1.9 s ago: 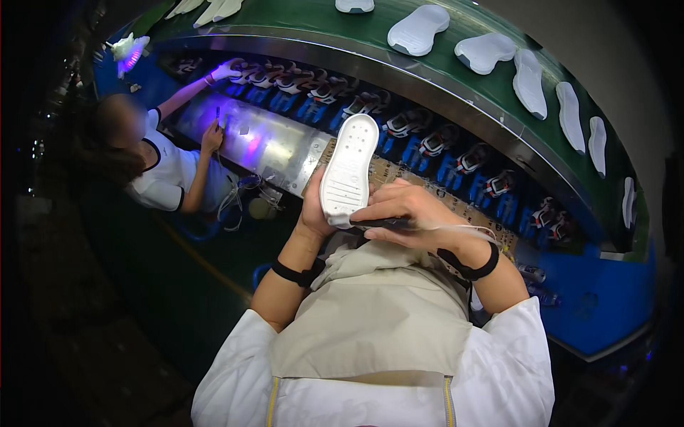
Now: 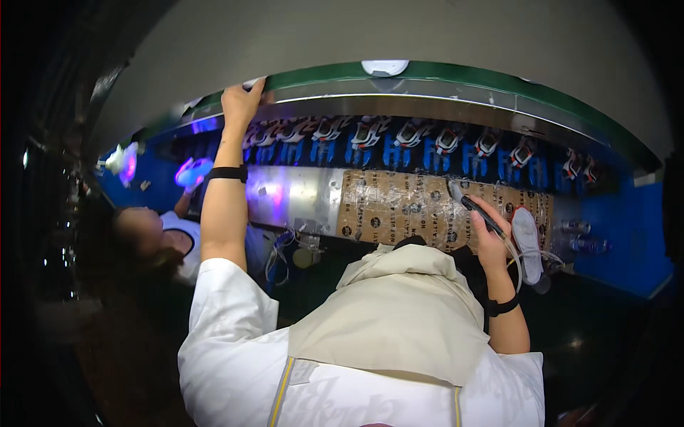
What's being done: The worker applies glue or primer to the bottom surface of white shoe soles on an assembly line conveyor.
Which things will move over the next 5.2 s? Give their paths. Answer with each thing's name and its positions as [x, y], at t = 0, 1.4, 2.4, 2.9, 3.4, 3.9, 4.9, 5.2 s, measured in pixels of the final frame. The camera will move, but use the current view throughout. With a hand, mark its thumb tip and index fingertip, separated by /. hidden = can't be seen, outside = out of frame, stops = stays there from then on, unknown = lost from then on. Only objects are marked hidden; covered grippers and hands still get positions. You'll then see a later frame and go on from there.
black glue brush with feed tube: [478, 211] [478, 189] [416, 162] [408, 193] [401, 198] [402, 213] [415, 205] [418, 215]
white shoe sole: [252, 83] [263, 62] stops
white shoe sole: hidden [361, 226] [371, 177] [376, 178] [348, 158] [321, 157] [391, 151] [384, 164]
left hand: [261, 79]/[240, 70] [325, 198]/[341, 185] [321, 162]/[370, 142] [328, 168]/[358, 145] [300, 145]/[348, 120] [263, 140]/[325, 114] [380, 99]/[403, 123] [391, 110]/[403, 144]
right hand: [470, 212]/[471, 198] [473, 190]/[466, 182] [409, 173]/[400, 157] [402, 203]/[389, 191] [391, 213]/[377, 200] [403, 231]/[378, 215] [413, 216]/[387, 204] [414, 220]/[391, 210]

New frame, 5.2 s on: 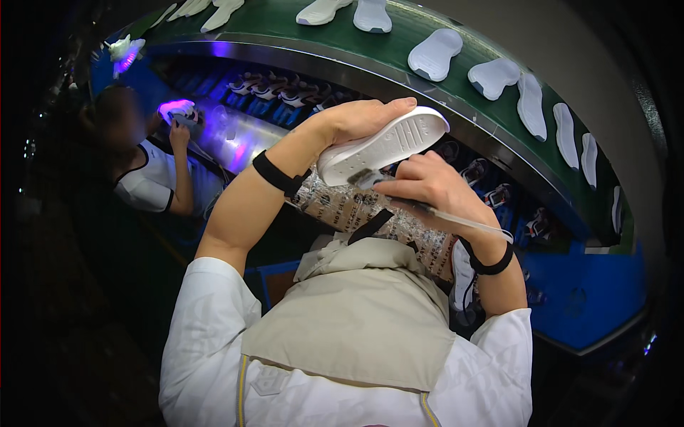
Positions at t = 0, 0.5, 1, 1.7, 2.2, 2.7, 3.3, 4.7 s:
black glue brush with feed tube: [404, 196] [397, 190] [385, 183] [377, 144] [361, 176] [353, 134] [360, 145] [378, 177]
white shoe sole: [383, 146] [353, 154] [300, 158] [345, 168] [334, 141] [327, 140] [328, 133] [356, 96]
left hand: [413, 102]/[405, 137] [377, 111]/[377, 141] [269, 132]/[307, 128] [324, 174]/[354, 168] [312, 145]/[348, 136] [306, 141]/[338, 129] [304, 138]/[338, 124] [311, 89]/[370, 106]
right hand: [397, 201]/[383, 182] [387, 203]/[371, 185] [378, 191]/[369, 175] [365, 145]/[366, 138] [353, 182]/[345, 168] [341, 139]/[338, 114] [346, 159]/[336, 134] [374, 189]/[361, 167]

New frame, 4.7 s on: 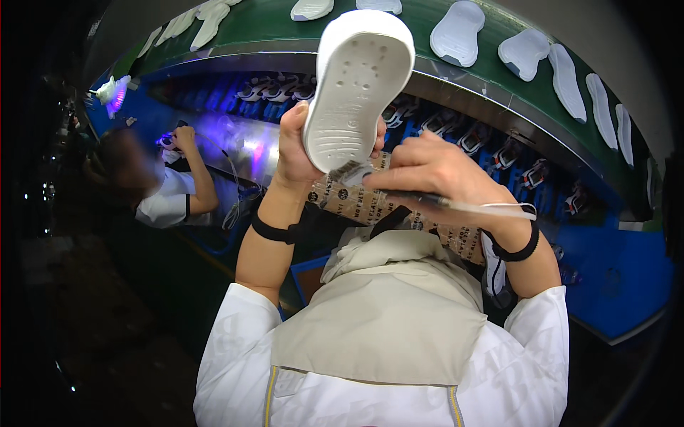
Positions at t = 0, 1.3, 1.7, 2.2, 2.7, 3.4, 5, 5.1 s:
black glue brush with feed tube: [395, 191] [415, 179] [395, 151] [359, 171] [352, 168] [404, 170] [350, 132] [352, 130]
white shoe sole: [355, 94] [347, 141] [339, 167] [312, 150] [306, 143] [261, 13] stops
white shoe sole: [210, 27] [210, 27] [210, 27] [210, 27] [210, 27] [210, 27] [310, 170] [313, 168]
left hand: [296, 98]/[375, 103] [322, 124]/[347, 137] [316, 157]/[358, 163] [290, 155]/[326, 142] [286, 151]/[321, 133] [261, 51]/[290, 50] [290, 148]/[333, 132] [293, 146]/[334, 131]
right hand: [393, 204]/[372, 184] [409, 181]/[389, 160] [385, 160]/[378, 147] [349, 183]/[339, 162] [351, 179]/[339, 158] [398, 176]/[397, 159] [340, 139]/[336, 131] [339, 138]/[335, 130]

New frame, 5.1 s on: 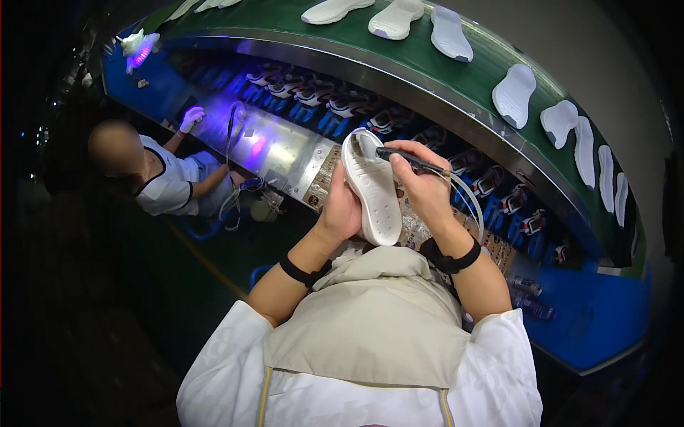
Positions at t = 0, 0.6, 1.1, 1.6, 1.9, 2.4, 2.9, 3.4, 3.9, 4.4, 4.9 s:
black glue brush with feed tube: [404, 157] [399, 171] [403, 181] [405, 201] [409, 207] [415, 206] [410, 208] [410, 206] [421, 188] [410, 149] [412, 157]
white shoe sole: [371, 187] [385, 175] [370, 158] [354, 132] [369, 123] [411, 145] [390, 163] [361, 165] [325, 202] [376, 173] [378, 156]
left hand: [334, 157]/[378, 151] [337, 143]/[384, 134] [317, 125]/[373, 117] [302, 98]/[369, 98] [312, 77]/[397, 94] [415, 93]/[430, 120] [426, 133]/[398, 154] [379, 123]/[385, 146] [296, 181]/[331, 192] [356, 177]/[386, 172] [352, 154]/[388, 148]
right hand: [391, 162]/[387, 152] [393, 179]/[383, 161] [392, 193]/[382, 171] [394, 222]/[377, 200] [404, 219]/[389, 197] [408, 215]/[391, 195] [408, 221]/[392, 202] [400, 216]/[382, 198] [411, 192]/[406, 181] [398, 151]/[397, 145] [400, 159]/[401, 144]

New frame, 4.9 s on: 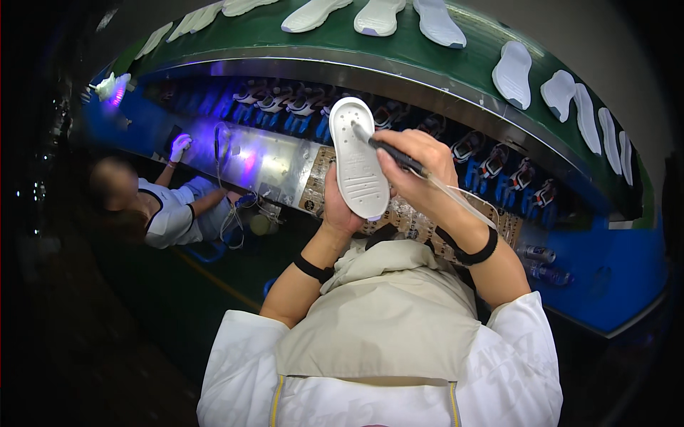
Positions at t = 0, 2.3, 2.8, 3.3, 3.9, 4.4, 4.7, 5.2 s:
black glue brush with feed tube: [392, 153] [379, 205] [395, 204] [409, 196] [418, 192] [444, 197] hidden hidden
white shoe sole: [358, 158] [337, 105] [377, 138] [321, 159] [279, 20] stops
left hand: [333, 160]/[369, 147] [281, 116]/[355, 113] [348, 119]/[374, 137] [290, 151]/[326, 142] [271, 73]/[284, 64] [225, 33]/[222, 35] [231, 27]/[228, 30] [234, 27]/[231, 29]
right hand: [379, 158]/[378, 141] [383, 220]/[355, 203] [391, 214]/[366, 201] [405, 210]/[390, 190] [409, 199]/[398, 183] [425, 192]/[428, 183] [421, 187]/[427, 180] [412, 182]/[418, 176]

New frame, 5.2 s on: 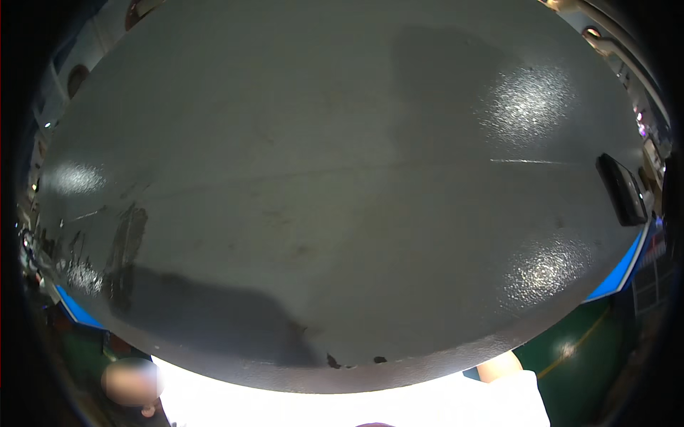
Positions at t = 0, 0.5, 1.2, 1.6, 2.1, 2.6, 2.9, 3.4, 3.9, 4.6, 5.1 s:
black glue brush with feed tube: hidden hidden [430, 305] [418, 303] [415, 305] [372, 314] [375, 316] [378, 334] [390, 351] [402, 357] [408, 350]
white shoe sole: hidden hidden hidden [185, 275] [347, 347] [360, 329] [359, 333] [335, 333] [315, 334] [344, 318] [370, 303]
left hand: [185, 192]/[182, 194] [187, 189]/[184, 192] [177, 202]/[174, 204] [156, 298]/[155, 288] [310, 340]/[345, 322] [317, 326]/[339, 300] [315, 325]/[346, 301] [288, 328]/[324, 303] [265, 331]/[314, 308] [287, 296]/[356, 282] [367, 263]/[382, 268]
right hand: [427, 316]/[428, 306] [425, 312]/[425, 301] [417, 311]/[415, 301] [413, 312]/[405, 300] [411, 312]/[403, 303] [366, 322]/[356, 312] [375, 325]/[362, 316] [376, 345]/[362, 336] [389, 365]/[369, 358] [401, 363]/[383, 367] [406, 355]/[385, 360]

